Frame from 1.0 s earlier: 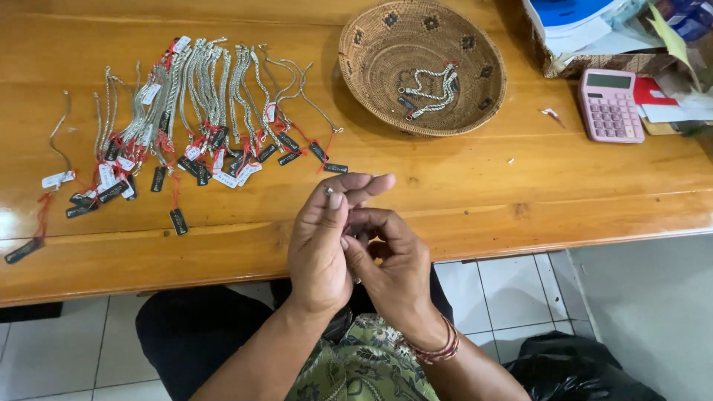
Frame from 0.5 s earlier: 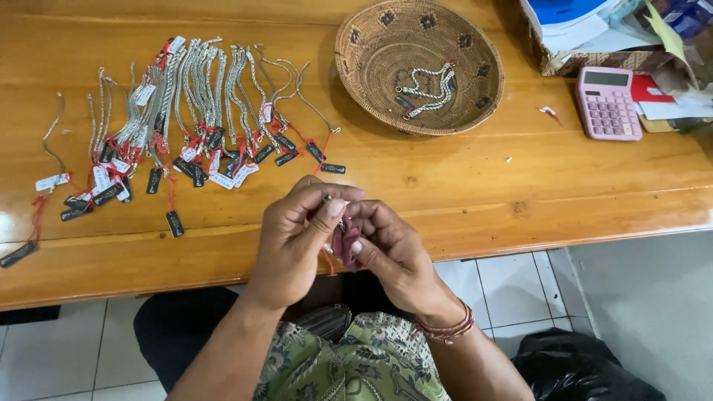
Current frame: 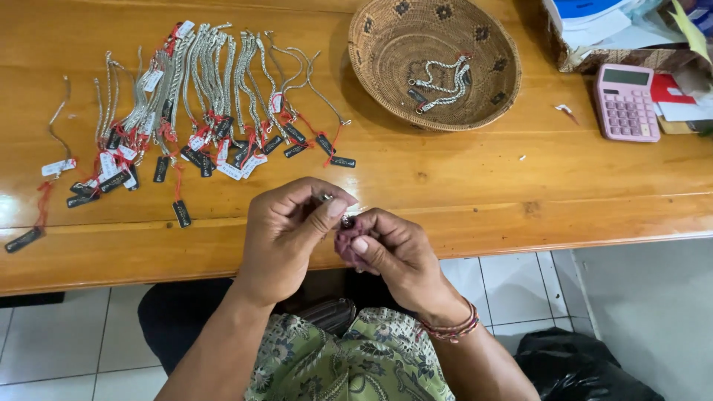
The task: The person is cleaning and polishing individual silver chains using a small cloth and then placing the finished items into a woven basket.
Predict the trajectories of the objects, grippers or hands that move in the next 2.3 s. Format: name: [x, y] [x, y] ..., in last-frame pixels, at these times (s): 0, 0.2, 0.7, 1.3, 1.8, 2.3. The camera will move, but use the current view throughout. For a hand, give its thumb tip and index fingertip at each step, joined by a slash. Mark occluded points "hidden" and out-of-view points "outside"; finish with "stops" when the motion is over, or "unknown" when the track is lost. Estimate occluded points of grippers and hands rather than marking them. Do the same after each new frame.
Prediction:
left hand: [344, 198]/[352, 200] [347, 205]/[357, 209] [343, 210]/[353, 213] [328, 198]/[340, 202] [324, 198]/[336, 200] [307, 189]/[321, 190]
right hand: [352, 237]/[343, 241] [354, 226]/[348, 251] [351, 239]/[345, 255] [351, 241]/[343, 266] [361, 245]/[354, 270] [370, 243]/[368, 277]

